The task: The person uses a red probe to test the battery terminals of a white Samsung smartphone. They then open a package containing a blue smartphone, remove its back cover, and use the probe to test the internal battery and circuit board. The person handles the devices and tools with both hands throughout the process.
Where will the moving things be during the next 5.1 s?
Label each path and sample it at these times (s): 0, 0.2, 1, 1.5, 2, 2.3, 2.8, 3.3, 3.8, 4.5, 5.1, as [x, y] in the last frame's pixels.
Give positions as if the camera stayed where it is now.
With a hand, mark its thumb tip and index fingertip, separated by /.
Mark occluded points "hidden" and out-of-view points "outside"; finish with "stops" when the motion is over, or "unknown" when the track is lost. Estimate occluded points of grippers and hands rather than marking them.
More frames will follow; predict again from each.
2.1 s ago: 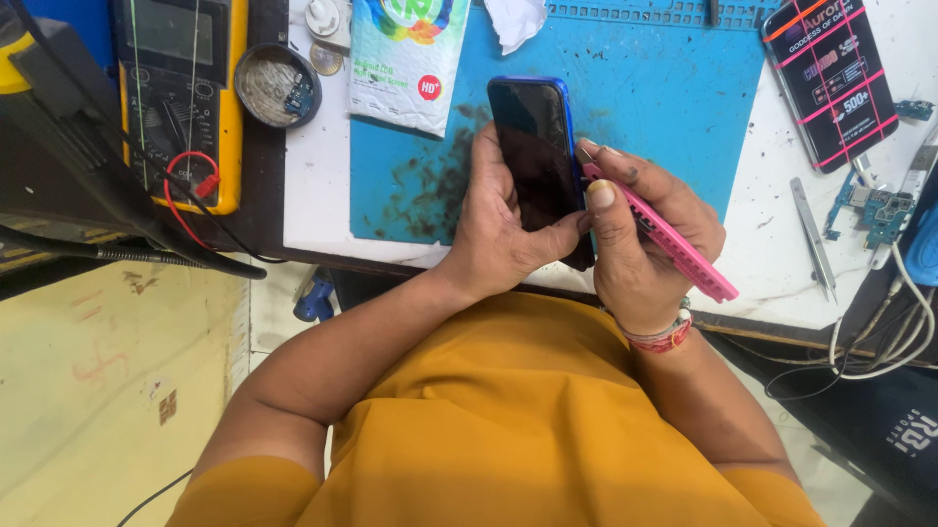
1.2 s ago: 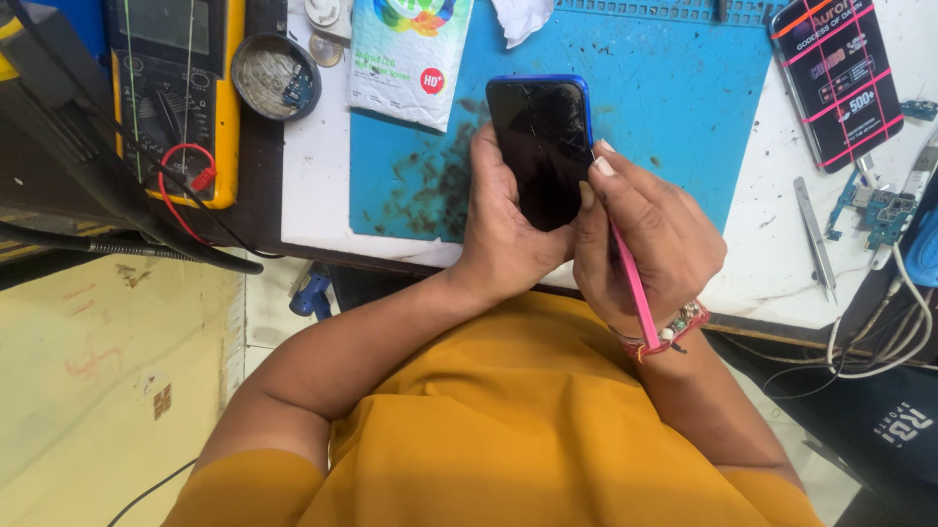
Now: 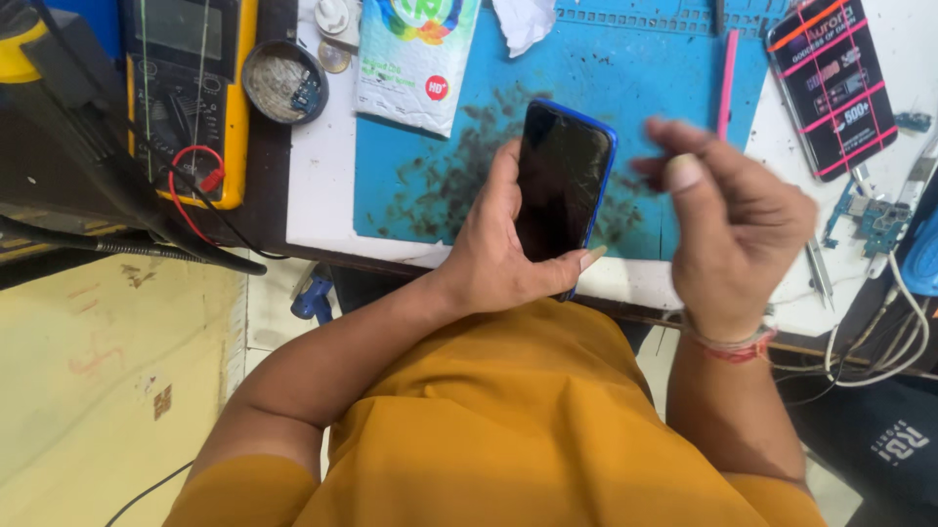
black smartphone body: [560, 187] [571, 189] [578, 194] [585, 225] [593, 271] [592, 285] [577, 289] [511, 161] [498, 158] [507, 160] [515, 166]
blue phone back cover: [602, 187] [619, 192] [608, 150] [620, 188] [609, 288] [596, 297] [595, 293] [544, 139] [530, 141] [564, 122] [665, 67]
left hand: [588, 259]/[554, 140] [594, 265]/[556, 138] [583, 266]/[552, 134] [565, 284]/[569, 165] [585, 336]/[612, 219] [581, 335]/[616, 262] [561, 319]/[614, 268] [527, 208]/[540, 100] [498, 127]/[486, 60] [485, 105]/[496, 55] [469, 101]/[509, 43]
right hand: [680, 150]/[681, 120] [644, 171]/[646, 145] [658, 188]/[658, 168] [659, 221]/[672, 172] [660, 138]/[651, 162] [694, 171]/[656, 204] [749, 185]/[669, 217] [567, 223]/[570, 174] [537, 238]/[553, 176] [556, 200]/[599, 150] [632, 130]/[694, 95]

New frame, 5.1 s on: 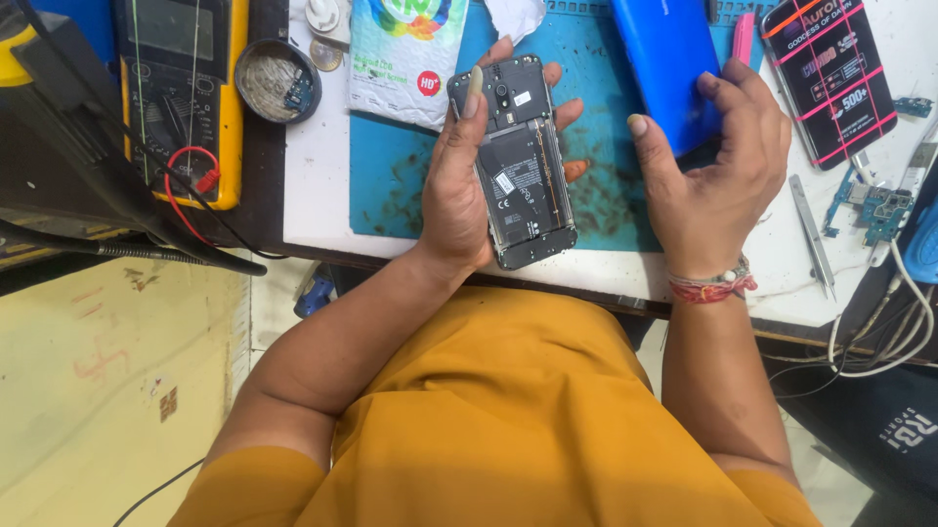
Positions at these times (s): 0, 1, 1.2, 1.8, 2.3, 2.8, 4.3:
black smartphone body: [516, 164] [514, 164] [517, 167] [519, 169] [525, 174] [520, 171] [534, 152]
small black SIM tray: hidden hidden hidden hidden hidden [567, 257] [610, 83]
left hand: [468, 98]/[509, 38] [429, 94]/[517, 45] [404, 105]/[518, 46] [391, 124]/[525, 49] [400, 163]/[533, 56] [394, 156]/[526, 45] [502, 94]/[537, 46]
right hand: [636, 126]/[701, 89] [576, 245]/[552, 256] [604, 238]/[557, 251] [631, 239]/[569, 244] [627, 240]/[567, 249] [577, 262]/[605, 200] [644, 68]/[647, 64]

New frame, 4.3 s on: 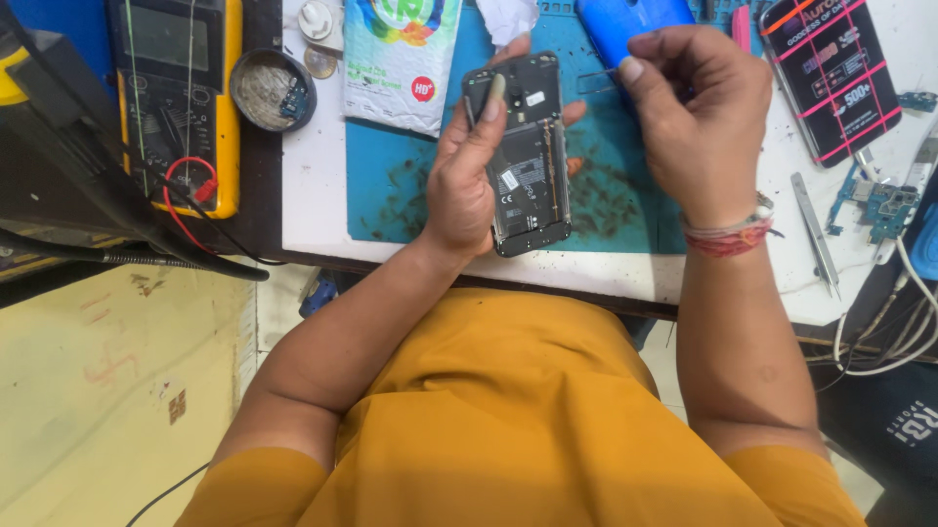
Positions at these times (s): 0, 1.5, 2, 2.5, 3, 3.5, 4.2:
black smartphone body: [522, 154] [562, 192] [586, 150] [581, 143] [573, 146] [564, 146] [562, 145]
red precision screwdriver: hidden hidden hidden hidden [657, 113] [601, 108] [587, 84]
left hand: [486, 97]/[520, 47] [528, 233]/[516, 102] [563, 196]/[532, 73] [556, 191]/[524, 70] [562, 199]/[524, 68] stops
right hand: [631, 64]/[634, 59] outside unknown

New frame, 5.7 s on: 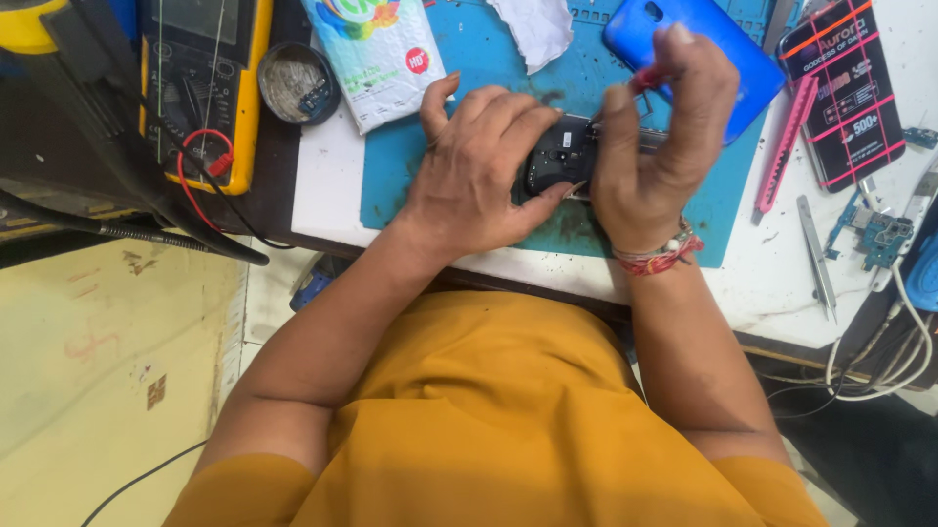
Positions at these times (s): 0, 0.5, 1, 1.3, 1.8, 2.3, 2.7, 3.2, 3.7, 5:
black smartphone body: [577, 155] [578, 156] [681, 163] [595, 158] [586, 161] [565, 156] [604, 153] [561, 152] [595, 158] [673, 171]
red precision screwdriver: [645, 81] [549, 138] [505, 152] [697, 80] [657, 102] [615, 95] [586, 109] [566, 90] [573, 85] [574, 83]
crumpled white paper scrap: [533, 29] [533, 29] [533, 29] [533, 29] [533, 29] [521, 24] [517, 17] stops
left hand: [563, 194]/[553, 113] [562, 169]/[560, 113] [537, 143]/[528, 88] [558, 179]/[559, 114] [566, 157]/[561, 110] [500, 97]/[524, 27] [519, 130]/[538, 71] [542, 152]/[540, 59] [539, 158]/[531, 45] [540, 166]/[539, 51]
right hand: [641, 83]/[680, 35] [618, 114]/[621, 61] [553, 144]/[535, 109] [650, 93]/[760, 61] [624, 112]/[734, 74] [593, 103]/[676, 66] [561, 121]/[613, 88] [563, 74]/[581, 49] [537, 91]/[572, 54] [564, 81]/[576, 37]

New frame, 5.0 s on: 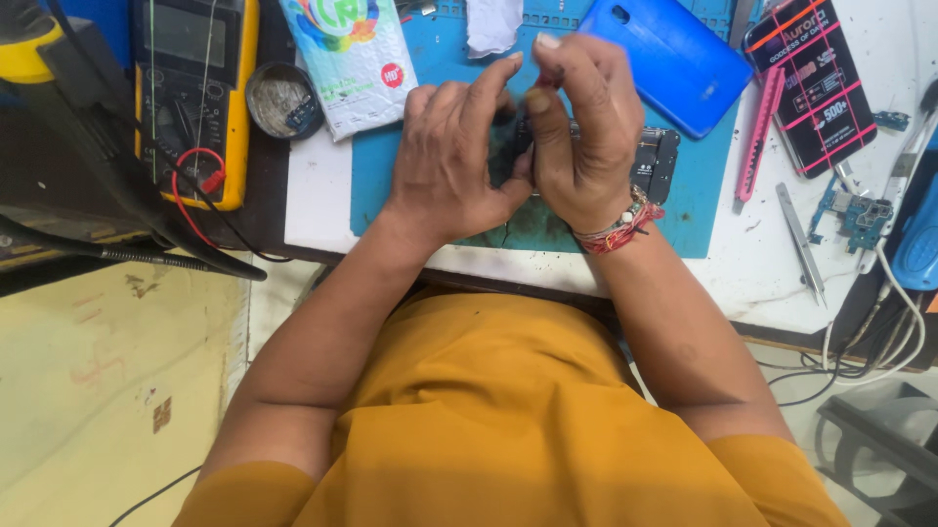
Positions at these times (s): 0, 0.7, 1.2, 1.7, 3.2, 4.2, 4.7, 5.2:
black smartphone body: [645, 164] [646, 159] [569, 154] [569, 154] [643, 162] [566, 154] [555, 158] [652, 162]
red precision screwdriver: [544, 85] [531, 98] [590, 88] [539, 111] [518, 101] [602, 120] [560, 131] [538, 118]
left hand: [522, 167]/[510, 57] [519, 161]/[510, 53] [495, 107]/[503, 64] [491, 120]/[505, 61] [509, 155]/[515, 62] [502, 104]/[510, 31] [521, 130]/[520, 89] [520, 129]/[519, 90]
right hand: [535, 84]/[542, 41] [560, 84]/[547, 36] [605, 92]/[652, 39] [538, 122]/[555, 99] [547, 104]/[522, 76] [607, 129]/[657, 89] [571, 129]/[574, 111] [548, 121]/[540, 93]

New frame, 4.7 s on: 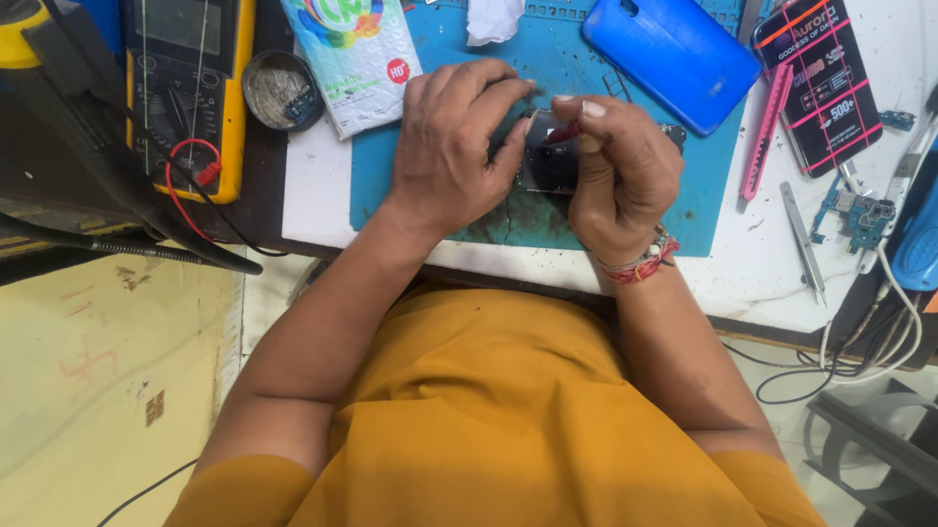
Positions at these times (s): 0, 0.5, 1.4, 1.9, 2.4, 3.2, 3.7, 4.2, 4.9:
black smartphone body: [560, 157] [659, 162] [555, 151] [589, 156] [589, 156] [553, 156] [564, 157] [556, 153] [569, 156]
red precision screwdriver: [567, 130] [545, 117] [580, 114] [645, 144] [615, 148] [578, 142] [577, 145] [591, 128] [596, 141]
left hand: [526, 127]/[525, 86] [524, 126]/[524, 87] [519, 140]/[532, 88] [493, 109]/[527, 45] [505, 109]/[519, 50] [516, 119]/[523, 72] [522, 120]/[525, 93] [527, 136]/[532, 97] [518, 114]/[522, 63]
right hand: [578, 128]/[582, 110] [554, 119]/[548, 90] [604, 111]/[633, 75] [664, 151]/[711, 122] [628, 158]/[669, 129] [574, 149]/[588, 126] [600, 146]/[593, 121] [586, 141]/[614, 103] [600, 152]/[643, 121]

